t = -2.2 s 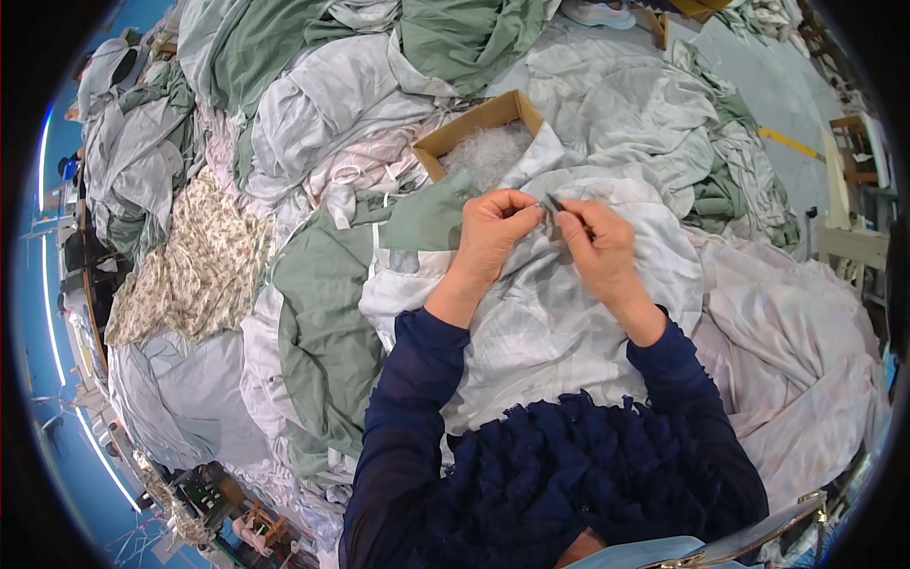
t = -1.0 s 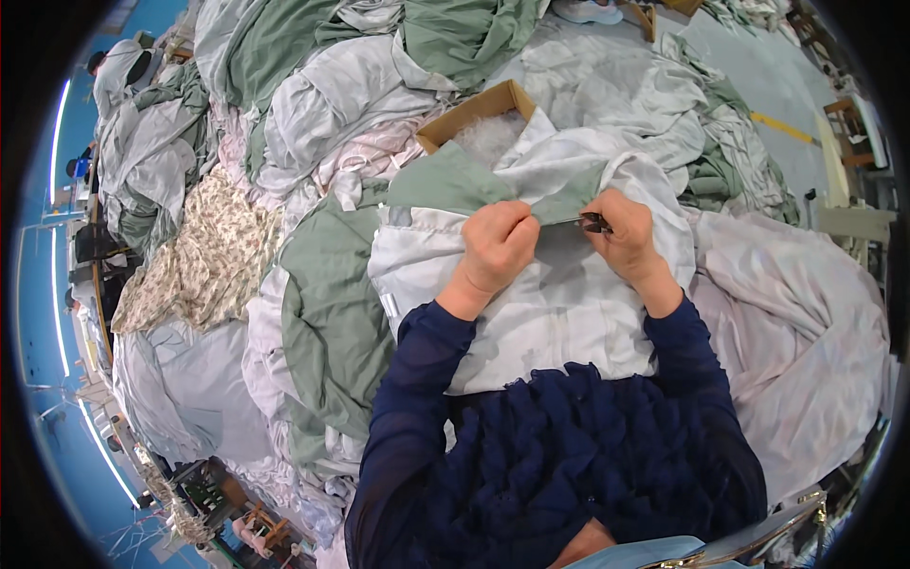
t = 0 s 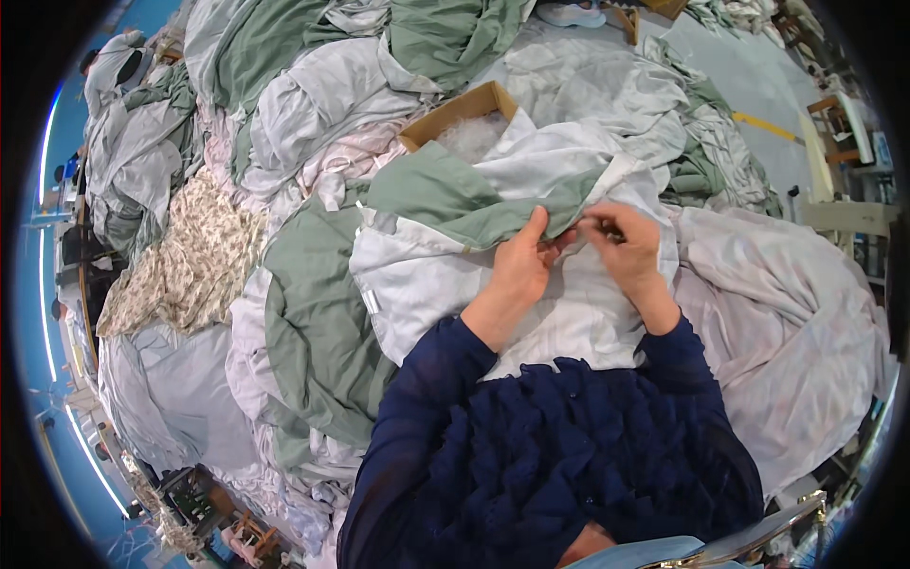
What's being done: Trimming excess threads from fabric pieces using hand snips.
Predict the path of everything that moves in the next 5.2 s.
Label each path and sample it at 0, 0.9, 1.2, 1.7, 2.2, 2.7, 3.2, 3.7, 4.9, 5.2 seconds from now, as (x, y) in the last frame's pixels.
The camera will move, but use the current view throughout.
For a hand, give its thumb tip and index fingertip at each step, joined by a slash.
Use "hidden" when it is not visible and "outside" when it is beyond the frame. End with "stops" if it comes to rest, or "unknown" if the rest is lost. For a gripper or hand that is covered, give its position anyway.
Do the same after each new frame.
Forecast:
black thread snips: (609, 229) (602, 205) (626, 190) (615, 194) (591, 229) (584, 193) (578, 227) (576, 229) (639, 223) (635, 230)
green and white fabric cover: (505, 242) (503, 238) (502, 237) (504, 239) (503, 242) (504, 244) (507, 246) (508, 245) (526, 228) (528, 233)
right hand: (585, 223)/(591, 208) (584, 204)/(587, 201) (601, 192)/(604, 192) (597, 192)/(602, 197) (579, 228)/(585, 226) (590, 207)/(587, 191) (590, 240)/(582, 211) (588, 240)/(579, 218) (644, 232)/(631, 211) (636, 238)/(633, 218)

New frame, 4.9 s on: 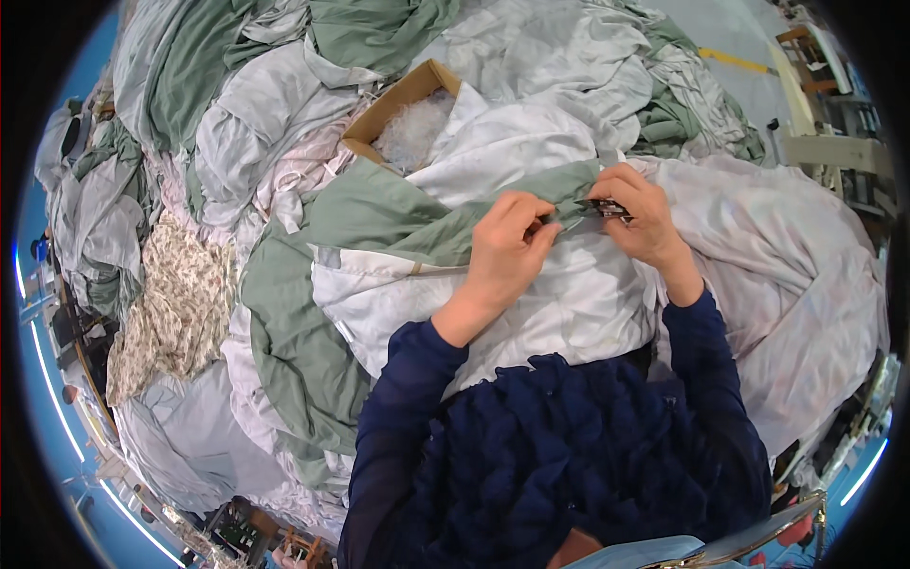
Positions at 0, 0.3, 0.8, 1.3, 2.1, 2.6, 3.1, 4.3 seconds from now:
black thread snips: (609, 208) (605, 216) (581, 211) (574, 215) (589, 194) (612, 205) (620, 234) (625, 274)
green and white fabric cover: (481, 238) (484, 241) (485, 239) (483, 241) (485, 238) (505, 234) (515, 233) (491, 255)
left hand: (555, 228)/(548, 214) (562, 221)/(550, 213) (541, 209)/(537, 210) (538, 212)/(532, 215) (517, 196)/(514, 202) (543, 241)/(534, 207) (456, 236)/(462, 220) (350, 262)/(346, 252)
right hand: (615, 215)/(598, 196) (607, 223)/(600, 204) (588, 224)/(587, 201) (581, 225)/(581, 205) (593, 207)/(597, 187) (602, 222)/(598, 194) (624, 231)/(622, 220) (636, 268)/(634, 259)

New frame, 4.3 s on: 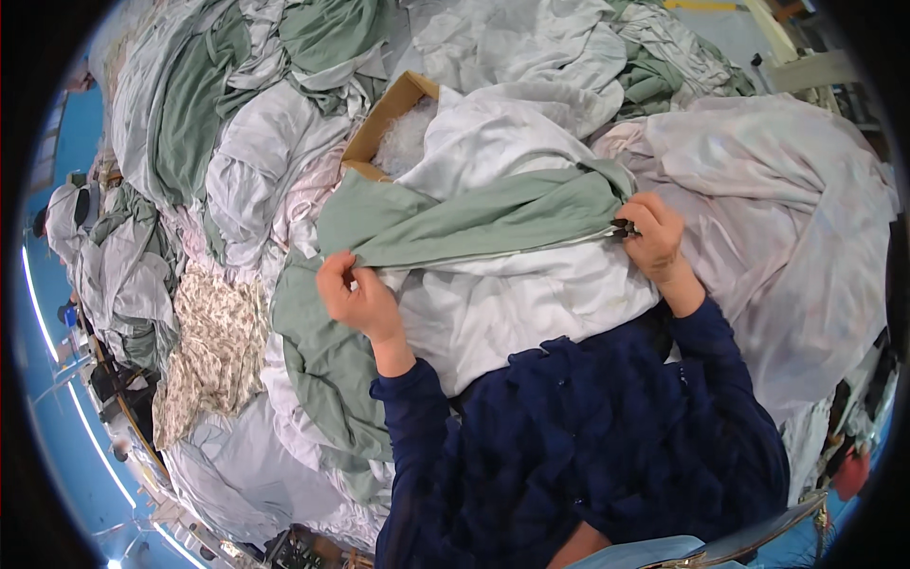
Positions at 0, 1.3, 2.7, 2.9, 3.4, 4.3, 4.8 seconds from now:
black thread snips: (623, 228) (555, 230) (580, 224) (580, 229) (576, 239) (575, 237) (594, 221)
left hand: (356, 265)/(349, 256) (544, 236)/(516, 212) (559, 239)/(557, 223) (558, 236)/(557, 226) (546, 243)/(543, 243) unknown
right hand: (634, 221)/(627, 210) (567, 231)/(557, 217) (576, 227)/(577, 219) (578, 230)/(576, 222) (592, 249)/(581, 224) (590, 245)/(580, 225) (593, 230)/(587, 210)

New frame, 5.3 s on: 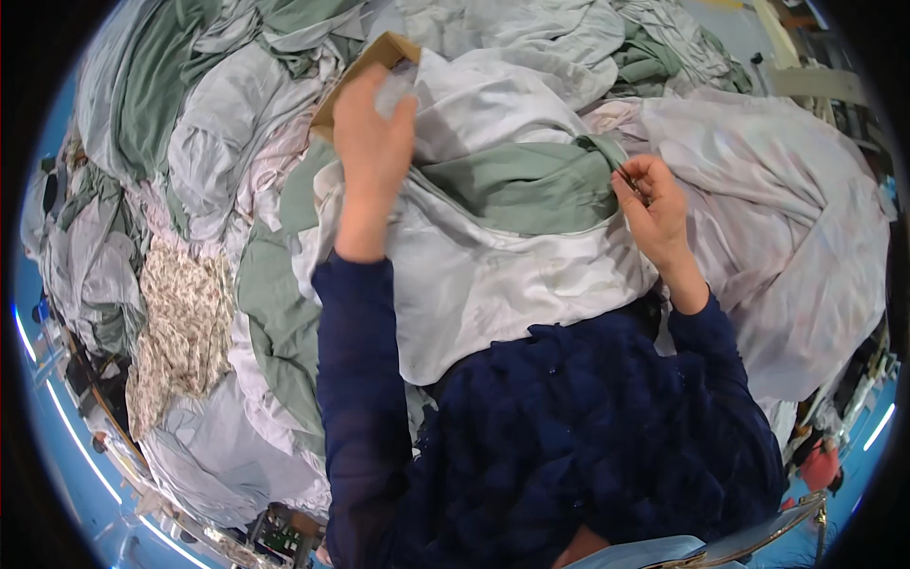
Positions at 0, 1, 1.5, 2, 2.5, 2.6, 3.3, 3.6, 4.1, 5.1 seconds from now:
black thread snips: (631, 181) (644, 185) (673, 175) (692, 201) (666, 201) (651, 207) (554, 173) (479, 273) (679, 38) (658, 181)
green and white fabric cover: (491, 206) (494, 203) (495, 207) (490, 213) (486, 209) (488, 208) (467, 237) (401, 280) (387, 212) (470, 194)
left hand: (405, 99)/(384, 80) (545, 227)/(530, 184) (549, 230)/(533, 187) (571, 191)/(588, 192) (539, 188)/(553, 182) (529, 196)/(543, 182) (339, 314)/(370, 249) (275, 346)/(258, 292) (190, 419)/(173, 389) (323, 234)/(331, 208)
right hand: (618, 183)/(623, 169) (627, 189)/(627, 181) (647, 182)/(655, 173) (659, 201)/(674, 200) (636, 205)/(647, 199) (623, 214)/(630, 203) (560, 201)/(512, 179) (484, 305)/(442, 300) (620, 41)/(636, 38) (637, 180)/(648, 169)

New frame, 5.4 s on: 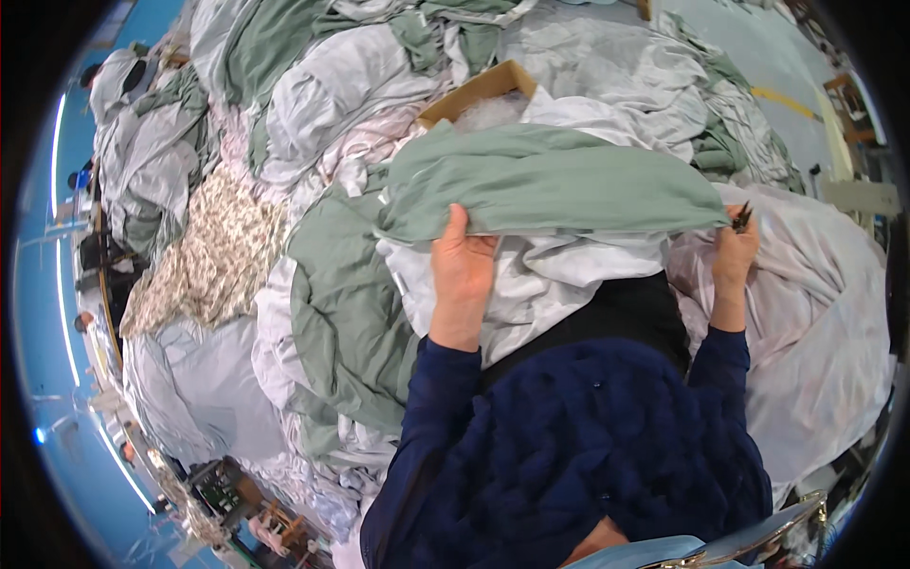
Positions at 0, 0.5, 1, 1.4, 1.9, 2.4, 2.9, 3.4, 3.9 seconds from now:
black thread snips: (741, 218) (678, 251) (598, 228) (627, 227) (620, 222) (562, 232) (579, 221) stops
green and white fabric cover: (540, 213) (521, 213) (500, 218) (525, 217) stops
left hand: (452, 205)/(457, 188) (491, 214)/(498, 198) (507, 215)/(513, 198) (496, 212)/(498, 199) (528, 223)/(511, 200) (544, 234)/(538, 224) (537, 229)/(525, 215) stops
right hand: (719, 219)/(726, 214) (651, 240)/(659, 211) (585, 226)/(573, 206) (619, 227)/(611, 211) (585, 214)/(583, 200) (564, 231)/(561, 217) (573, 222)/(573, 203) (566, 230)/(566, 210) (568, 230)/(567, 214)

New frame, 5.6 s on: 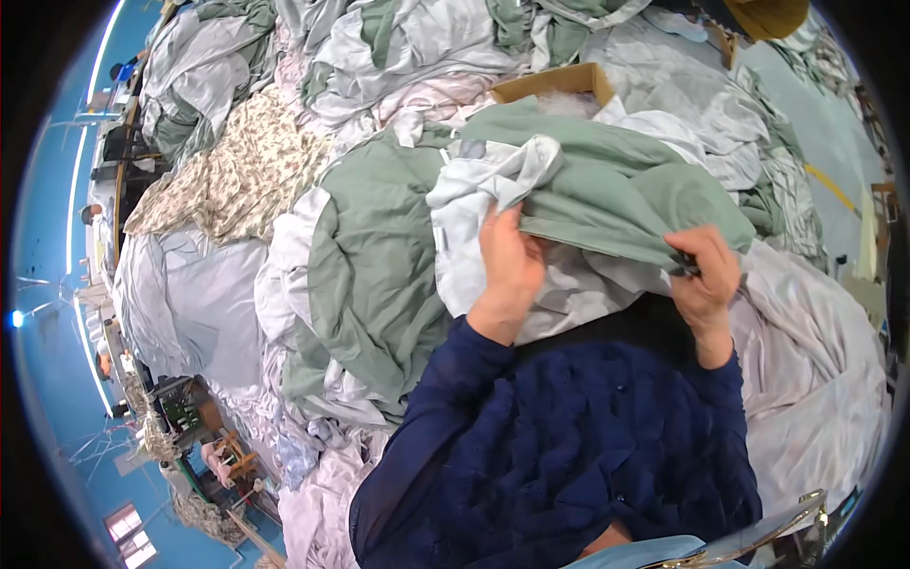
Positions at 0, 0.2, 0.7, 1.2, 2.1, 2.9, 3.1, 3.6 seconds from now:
black thread snips: (685, 265) (706, 302) (761, 211) (789, 203) (682, 199) (625, 247) (599, 247) (668, 251)
green and white fabric cover: (590, 213) (580, 218) (584, 209) (597, 207) (551, 202) (544, 205) (554, 202) (578, 212)
left hand: (515, 199)/(517, 186) (446, 183)/(449, 172) (402, 209)/(425, 189) (417, 201)/(438, 187) (430, 205)/(436, 196) (529, 229)/(533, 219) (579, 246)/(581, 229) (526, 276)/(530, 231)
right hand: (677, 255)/(671, 240) (714, 286)/(706, 267) (758, 210)/(753, 188) (782, 201)/(781, 183) (681, 203)/(679, 178) (612, 251)/(609, 201) (585, 256)/(573, 220) (667, 254)/(645, 226)

